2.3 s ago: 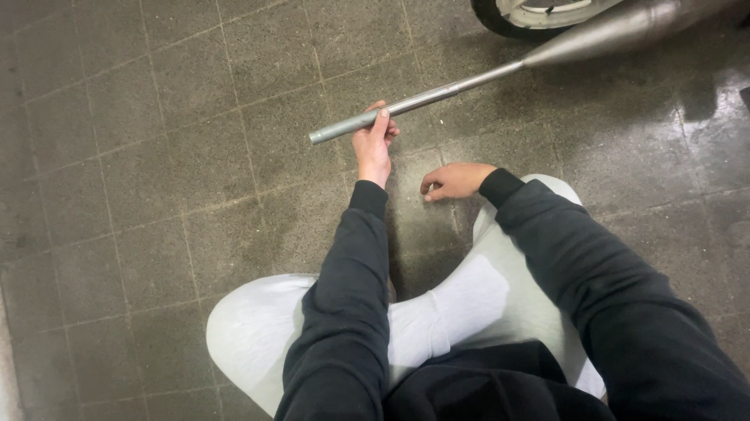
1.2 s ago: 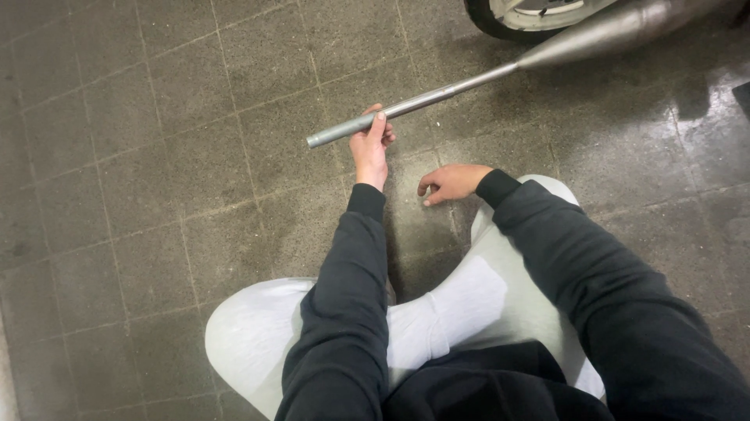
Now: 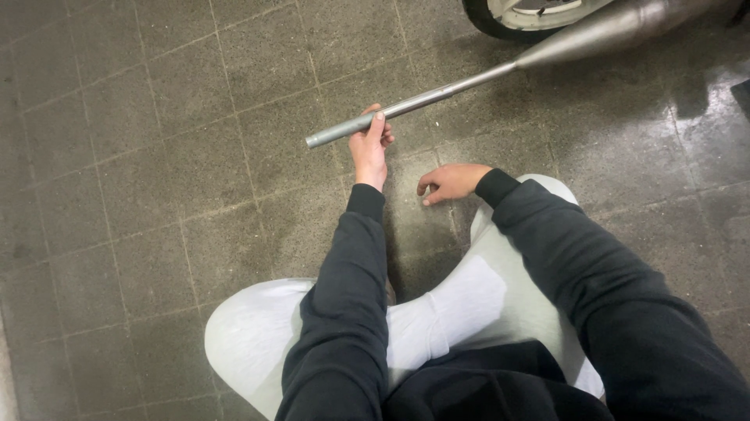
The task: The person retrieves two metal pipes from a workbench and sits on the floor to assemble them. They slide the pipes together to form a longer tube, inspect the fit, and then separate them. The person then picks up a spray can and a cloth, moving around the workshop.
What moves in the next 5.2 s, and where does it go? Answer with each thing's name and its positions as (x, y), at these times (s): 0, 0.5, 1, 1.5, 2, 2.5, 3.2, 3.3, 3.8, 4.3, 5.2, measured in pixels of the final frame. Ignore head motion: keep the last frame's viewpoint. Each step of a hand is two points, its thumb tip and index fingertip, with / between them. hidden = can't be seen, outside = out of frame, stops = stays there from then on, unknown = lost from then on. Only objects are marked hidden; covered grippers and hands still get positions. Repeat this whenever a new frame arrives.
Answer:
dull grey metal pipe: (343, 130) (343, 131) (343, 130) (341, 131) (342, 129) (343, 131) (294, 106) (289, 62) outside outside hidden
shiny dark steel pipe: (417, 102) (417, 103) (417, 102) (416, 103) (416, 103) (416, 103) (360, 62) (371, 23) (70, 74) outside hidden
left hand: (380, 115)/(379, 106) (379, 115)/(379, 106) (380, 115)/(379, 107) (379, 115)/(378, 107) (379, 115)/(378, 106) (380, 117)/(378, 108) (323, 86)/(330, 92) (324, 23)/(328, 30) outside outside unknown
right hand: (426, 205)/(421, 194) (426, 205)/(422, 194) (426, 205)/(422, 194) (426, 205)/(421, 194) (425, 205)/(421, 194) (424, 204)/(419, 194) (405, 186)/(403, 178) (399, 211)/(403, 203) (389, 205)/(386, 205) unknown

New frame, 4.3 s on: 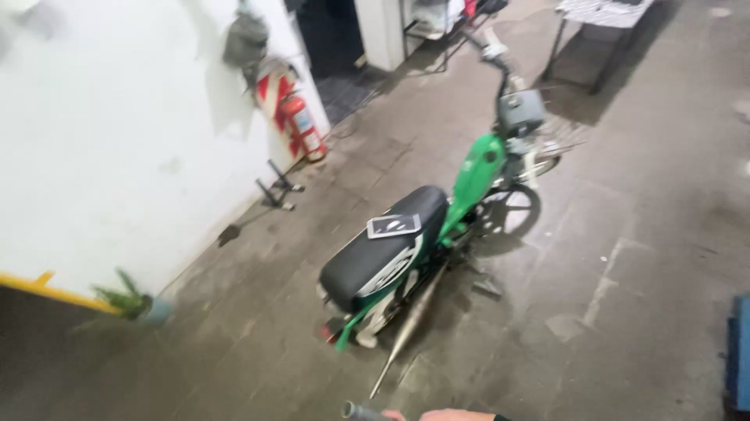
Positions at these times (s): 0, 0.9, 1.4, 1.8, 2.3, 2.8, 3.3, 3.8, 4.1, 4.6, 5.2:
dull grey metal pipe: (366, 413) (564, 195) (662, 128) (641, 106) outside outside outside outside outside outside outside
shiny dark steel pipe: outside (613, 237) (687, 175) outside outside outside outside outside outside outside outside
left hand: (374, 420)/(369, 411) (585, 227)/(597, 222) (687, 155)/(693, 153) (657, 131)/(655, 125) outside outside outside outside outside outside outside
right hand: outside/(420, 413) (616, 247)/(612, 233) (679, 187)/(676, 181) outside outside outside outside outside outside outside outside

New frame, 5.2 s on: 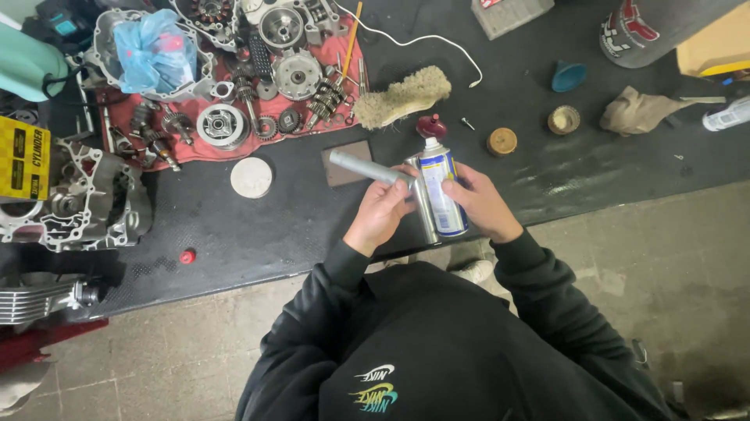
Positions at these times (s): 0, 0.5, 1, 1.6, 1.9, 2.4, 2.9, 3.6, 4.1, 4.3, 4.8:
dull grey metal pipe: (371, 170) (379, 199) (387, 214) (391, 184) (413, 196) (419, 189) (417, 189) (425, 195) (406, 198) (418, 196) hidden
shiny dark steel pipe: (423, 201) (428, 191) (435, 201) (405, 193) (395, 200) (392, 186) (389, 184) (377, 194) (369, 202) stops
blue and white spray can: (442, 189) (451, 197) (460, 202) (465, 192) (479, 192) (512, 216) (573, 237) (620, 250) (686, 260) (714, 276) (684, 328)
left hand: (400, 181)/(414, 175) (419, 238)/(428, 218) (427, 252)/(436, 230) (414, 217)/(416, 204) (410, 222)/(399, 205) (410, 205)/(397, 195) (404, 205)/(392, 193) (417, 211)/(412, 182) (459, 207)/(457, 202) (477, 211)/(474, 207) (556, 172)/(558, 150)
right hand: (444, 183)/(434, 168) (451, 222)/(447, 179) (452, 228)/(451, 180) (471, 207)/(468, 168) (495, 187)/(481, 164) (517, 232)/(521, 197) (569, 252)/(584, 221) (612, 260)/(623, 227) (707, 260)/(723, 250) (700, 269)/(744, 268) (691, 316)/(723, 323)

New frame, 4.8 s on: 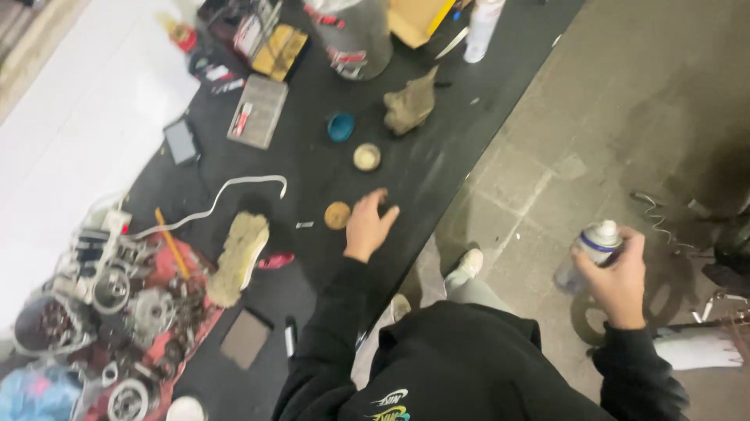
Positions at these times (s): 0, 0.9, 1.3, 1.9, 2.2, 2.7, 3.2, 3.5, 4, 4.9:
blue and white spray can: (589, 255) (692, 151) outside outside outside outside outside outside (731, 135) (725, 141)
dirty brown cloth: (410, 103) (566, 81) (676, 4) outside outside outside outside outside outside outside
left hand: (396, 210)/(384, 192) (545, 95)/(540, 85) (662, 4)/(656, 8) outside outside outside outside outside outside outside
right hand: (581, 247)/(610, 231) (697, 136)/(729, 122) outside outside outside outside outside outside (737, 133)/(735, 148) (725, 136)/(725, 151)

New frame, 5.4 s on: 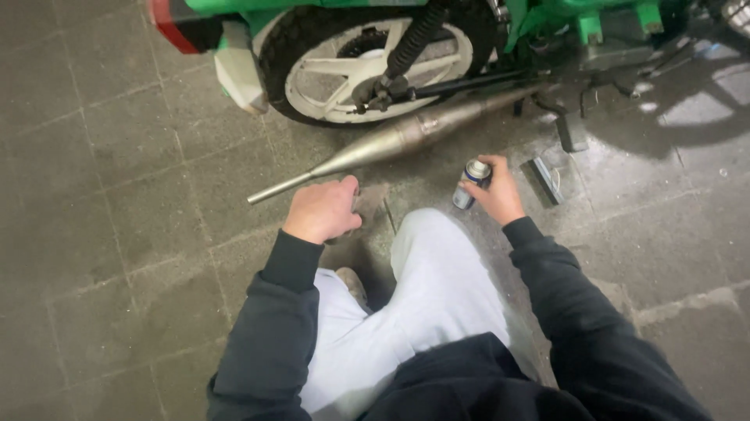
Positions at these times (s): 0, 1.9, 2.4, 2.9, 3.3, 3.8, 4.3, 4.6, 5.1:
blue and white spray can: (471, 184) hidden outside outside outside outside outside hidden hidden
dirty brown cloth: (367, 201) hidden outside outside outside outside outside hidden hidden

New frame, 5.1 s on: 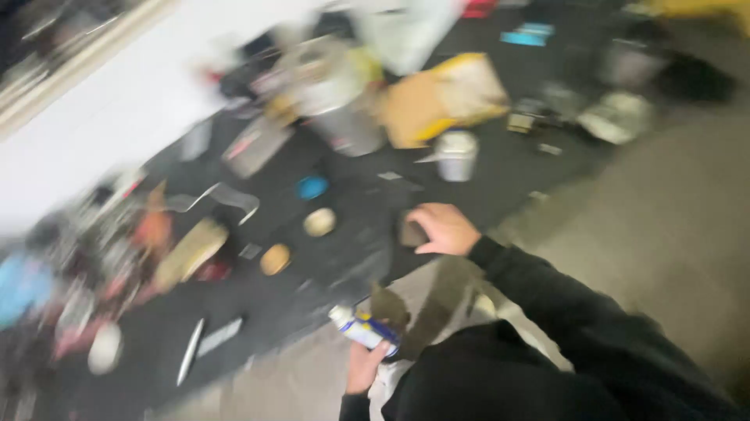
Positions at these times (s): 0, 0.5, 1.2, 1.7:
blue and white spray can: (364, 331) outside outside outside
dirty brown cloth: (389, 308) (285, 413) outside outside
flat brown square pad: (412, 229) (364, 267) hidden hidden
left hand: (384, 342)/(381, 323) outside outside outside
right hand: (421, 253)/(413, 216) (279, 341)/(263, 325) outside outside

